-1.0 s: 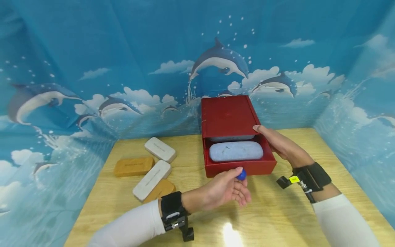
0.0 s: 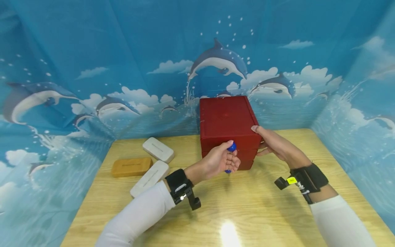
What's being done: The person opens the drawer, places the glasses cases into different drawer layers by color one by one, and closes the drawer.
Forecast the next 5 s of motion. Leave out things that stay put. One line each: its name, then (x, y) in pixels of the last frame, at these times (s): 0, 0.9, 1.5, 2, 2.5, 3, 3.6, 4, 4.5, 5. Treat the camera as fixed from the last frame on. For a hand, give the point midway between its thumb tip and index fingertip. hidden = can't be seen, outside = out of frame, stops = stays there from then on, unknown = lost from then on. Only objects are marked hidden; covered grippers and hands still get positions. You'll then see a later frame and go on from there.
red drawer with blue knob: (243, 156) (243, 156) (229, 156) (229, 161) (232, 168) (232, 173) (232, 177) stops
left hand: (233, 149) (230, 161) (234, 160) (235, 171) (237, 183) (239, 194) (238, 201) (238, 205) (239, 207) (224, 240)

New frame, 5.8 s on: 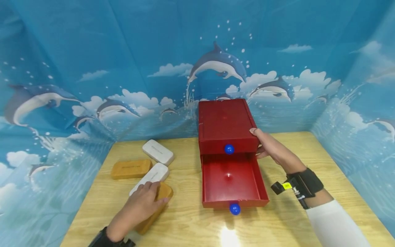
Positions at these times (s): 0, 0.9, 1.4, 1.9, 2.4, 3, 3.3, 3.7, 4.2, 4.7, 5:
yellow glasses case: (154, 206) (155, 203) (161, 199) (167, 193) (193, 178) (228, 171) (234, 172) (233, 170) (231, 167) (230, 162) (229, 163)
left hand: (163, 191) (162, 201) (169, 193) (177, 186) (204, 176) (241, 173) (246, 172) (244, 171) (243, 168) (239, 166) (239, 166)

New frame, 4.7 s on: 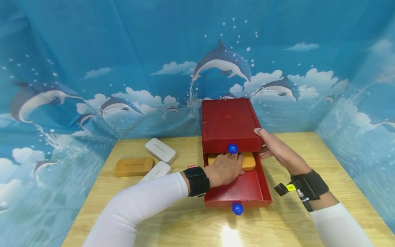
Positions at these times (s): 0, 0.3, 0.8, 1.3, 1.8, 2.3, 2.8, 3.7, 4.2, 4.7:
left hand: (242, 166) (242, 166) (248, 172) (235, 184) (211, 173) (171, 155) (140, 153) (138, 167) (142, 168) (141, 170)

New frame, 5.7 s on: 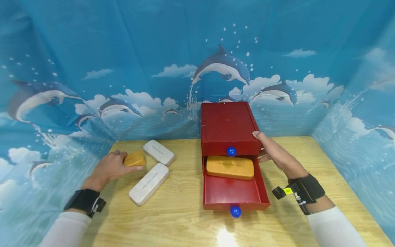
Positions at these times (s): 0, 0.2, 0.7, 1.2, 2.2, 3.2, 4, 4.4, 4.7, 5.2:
yellow glasses case: (128, 161) (134, 159) (155, 156) (175, 158) (219, 170) (238, 186) (234, 189) stops
left hand: (131, 164) (138, 163) (159, 162) (178, 164) (222, 174) (241, 193) (238, 201) (237, 201) (236, 200) (250, 195)

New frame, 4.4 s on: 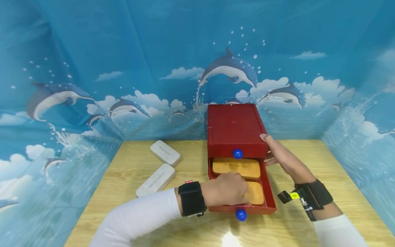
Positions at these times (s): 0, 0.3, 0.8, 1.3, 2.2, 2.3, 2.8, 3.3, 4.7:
red drawer with blue knob: (240, 187) (240, 187) (240, 187) (240, 187) (240, 187) (240, 187) (239, 183) (238, 178) (237, 163)
left hand: (243, 203) (241, 203) (256, 198) (256, 231) (246, 222) (247, 222) (243, 213) (242, 201) (238, 171)

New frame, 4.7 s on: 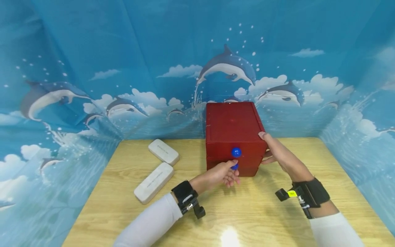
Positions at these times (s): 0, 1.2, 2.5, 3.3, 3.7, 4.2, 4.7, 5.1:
red drawer with blue knob: (238, 172) (233, 173) (234, 186) (237, 195) stops
left hand: (237, 170) (235, 178) (237, 206) (242, 228) (241, 232) (217, 229) (167, 171) (158, 177)

